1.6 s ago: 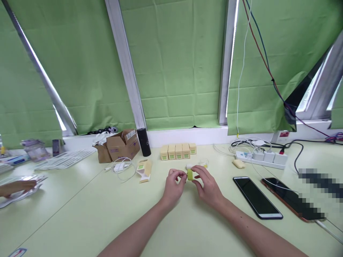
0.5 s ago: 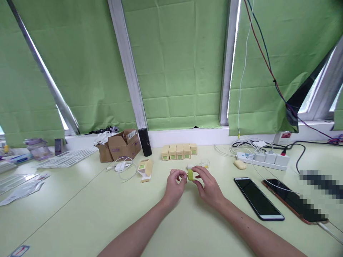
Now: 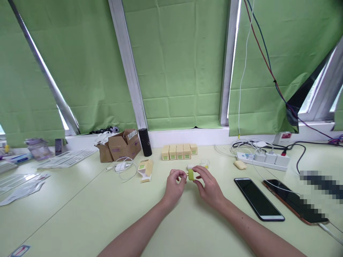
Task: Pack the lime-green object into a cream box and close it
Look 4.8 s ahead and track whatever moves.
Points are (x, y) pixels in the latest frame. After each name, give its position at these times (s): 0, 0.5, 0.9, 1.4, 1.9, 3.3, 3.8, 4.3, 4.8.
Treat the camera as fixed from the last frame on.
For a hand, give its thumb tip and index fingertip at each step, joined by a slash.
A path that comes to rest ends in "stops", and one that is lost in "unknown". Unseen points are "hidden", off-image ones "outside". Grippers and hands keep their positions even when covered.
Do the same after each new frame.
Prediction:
left hand: (186, 175)/(186, 179) (185, 175)/(185, 179) (183, 173)/(184, 177) (189, 182)/(189, 169) (188, 181)/(188, 170) (188, 181)/(188, 171) (188, 180)/(188, 171) (187, 177)/(187, 171) (186, 182)/(190, 169)
right hand: (197, 179)/(192, 169) (198, 178)/(192, 169) (198, 178)/(193, 168) (198, 181)/(192, 169) (198, 181)/(191, 176) (198, 182)/(189, 177) (197, 181)/(188, 175) (196, 178)/(192, 173) (196, 175)/(194, 179)

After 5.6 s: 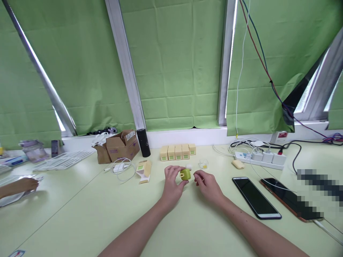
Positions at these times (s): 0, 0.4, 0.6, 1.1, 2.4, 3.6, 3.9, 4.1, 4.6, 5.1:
lime-green plastic cap: (185, 174) (180, 170) (179, 170) (178, 170) (179, 171) (182, 172) (184, 173) stops
left hand: (185, 181)/(186, 170) (183, 177)/(178, 167) (183, 177)/(177, 167) (182, 176)/(176, 166) (183, 176)/(176, 167) (182, 179)/(181, 168) (185, 180)/(183, 169) (185, 180)/(184, 169) (186, 181)/(184, 170) (185, 178)/(185, 165)
right hand: (195, 174)/(194, 180) (197, 178)/(194, 177) (196, 176)/(191, 172) (190, 170)/(187, 167) (192, 170)/(191, 168) (188, 171)/(188, 172) (188, 172)/(187, 174) (188, 172)/(187, 175) (188, 172)/(187, 167) (188, 170)/(187, 169)

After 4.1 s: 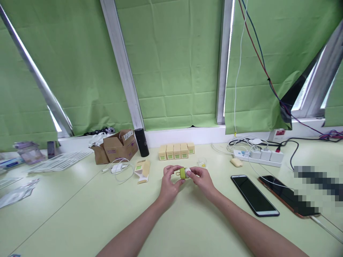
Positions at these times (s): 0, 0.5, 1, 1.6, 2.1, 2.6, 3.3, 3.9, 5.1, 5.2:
left hand: (183, 180)/(182, 169) (184, 180)/(182, 170) (183, 177)/(183, 164) (180, 172)/(180, 163) (183, 173)/(185, 166) stops
right hand: (186, 171)/(186, 174) (186, 171)/(185, 167) (186, 170)/(186, 169) (185, 175)/(187, 172) (187, 177)/(180, 169) (188, 177)/(182, 169) (188, 178)/(180, 170) (188, 177)/(181, 169) (188, 177)/(186, 166) (188, 177)/(186, 166)

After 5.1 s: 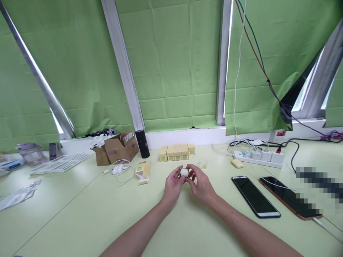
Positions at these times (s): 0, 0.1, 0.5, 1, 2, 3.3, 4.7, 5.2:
clear plastic container: (203, 165) (203, 165) (203, 165) (203, 165) (203, 165) (187, 181) (186, 176) (184, 176)
left hand: (185, 175)/(183, 166) (185, 175)/(183, 167) (181, 172)/(179, 166) (180, 177)/(183, 166) (183, 178)/(183, 168) (178, 170)/(175, 166) (177, 168)/(179, 169) (178, 169)/(180, 169)
right hand: (189, 178)/(186, 167) (189, 178)/(186, 168) (189, 175)/(189, 166) (189, 170)/(190, 168) (199, 165)/(198, 165) (191, 185)/(189, 173) (186, 176)/(187, 168) (187, 174)/(186, 168)

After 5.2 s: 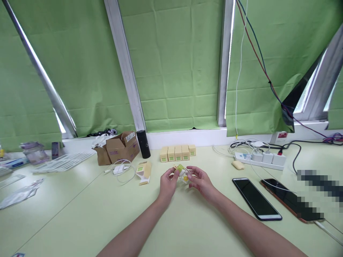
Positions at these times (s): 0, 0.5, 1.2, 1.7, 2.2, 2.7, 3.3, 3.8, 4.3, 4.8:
lime-green plastic cap: (180, 170) (182, 171) (182, 173) (185, 171) (186, 171) (190, 169) (190, 169) (186, 172) (185, 175) (182, 174)
clear plastic container: (185, 176) (185, 176) (185, 178) (186, 177) (186, 177) (191, 174) (191, 174) (189, 175) (189, 176) (184, 178)
left hand: (179, 170)/(180, 169) (182, 171)/(181, 170) (183, 173)/(182, 170) (185, 176)/(181, 168) (184, 176)/(182, 170) (182, 175)/(181, 168) (182, 174)/(181, 169) (187, 178)/(181, 167) (188, 180)/(184, 170) (184, 180)/(183, 170)
right hand: (187, 175)/(187, 169) (187, 175)/(187, 169) (185, 179)/(186, 170) (188, 174)/(189, 166) (188, 174)/(187, 168) (194, 169)/(191, 166) (194, 169)/(192, 166) (190, 174)/(192, 165) (188, 180)/(191, 165) (197, 170)/(198, 164)

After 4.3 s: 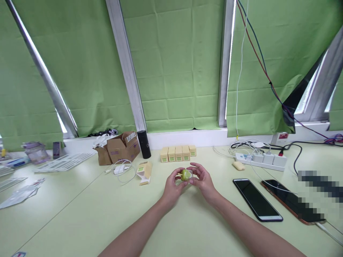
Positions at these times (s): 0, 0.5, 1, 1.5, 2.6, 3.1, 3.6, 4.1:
clear plastic container: (189, 176) (184, 178) (185, 186) (185, 186) (185, 186) (185, 186) (185, 186) hidden
open cream box: (145, 172) (145, 172) (145, 172) (145, 172) (151, 166) (158, 158) (181, 160) (191, 167)
left hand: (189, 180)/(185, 170) (185, 181)/(183, 170) (186, 187)/(188, 176) (184, 179)/(183, 170) (146, 170)/(144, 158) (156, 165)/(154, 155) (174, 169)/(176, 161) (184, 177)/(189, 174)
right hand: (189, 181)/(191, 165) (197, 171)/(199, 164) (197, 171)/(199, 166) (197, 172)/(198, 165) (197, 172)/(198, 166) (197, 172)/(197, 166) (188, 174)/(187, 168) (187, 172)/(188, 168)

